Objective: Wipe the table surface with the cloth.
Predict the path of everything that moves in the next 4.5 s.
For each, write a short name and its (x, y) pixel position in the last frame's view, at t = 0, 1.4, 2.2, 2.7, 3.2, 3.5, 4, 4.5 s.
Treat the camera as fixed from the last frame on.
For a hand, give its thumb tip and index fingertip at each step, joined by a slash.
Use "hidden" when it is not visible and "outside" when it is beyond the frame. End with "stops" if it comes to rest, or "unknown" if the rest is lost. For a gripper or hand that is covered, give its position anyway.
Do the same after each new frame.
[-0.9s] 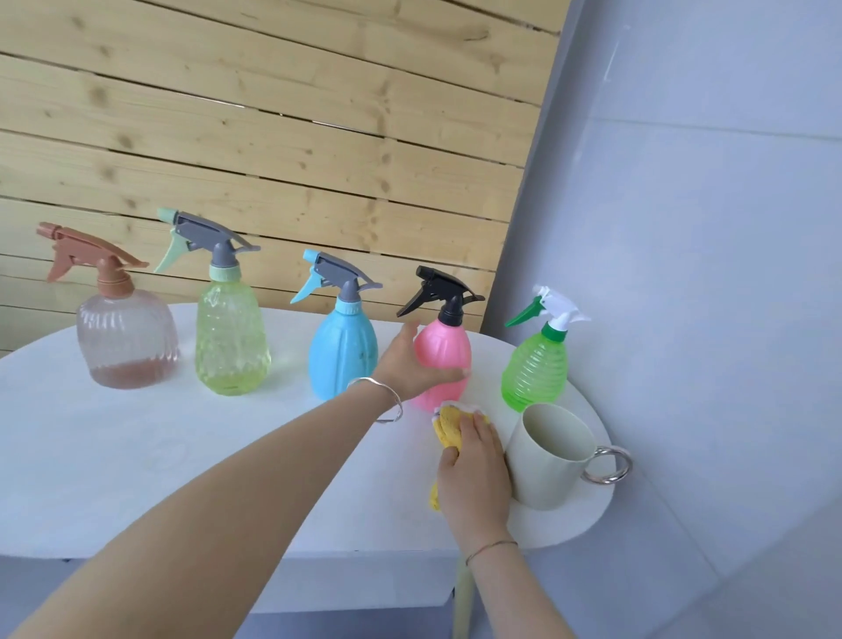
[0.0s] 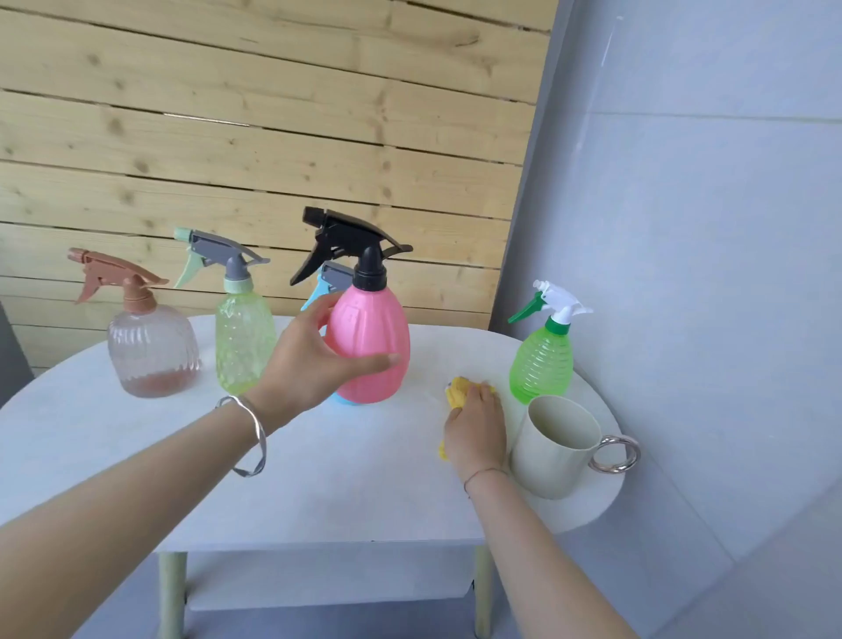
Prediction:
pink spray bottle: (367, 329) (459, 350) stops
yellow cloth: (457, 398) (410, 470) (407, 452) (101, 471) (419, 492) (324, 472) (97, 486) (129, 461)
left hand: (403, 361)/(359, 294) (483, 372)/(446, 324) (323, 371)/(334, 367) (2, 433)/(38, 407) (98, 479)/(131, 452) (82, 508)/(83, 473) outside/(48, 433) (35, 495)/(85, 434)
right hand: (464, 407)/(469, 385) (423, 475)/(396, 441) (413, 452)/(406, 406) (123, 495)/(116, 444) (436, 509)/(411, 452) (338, 479)/(325, 429) (87, 522)/(106, 441) (197, 467)/(184, 430)

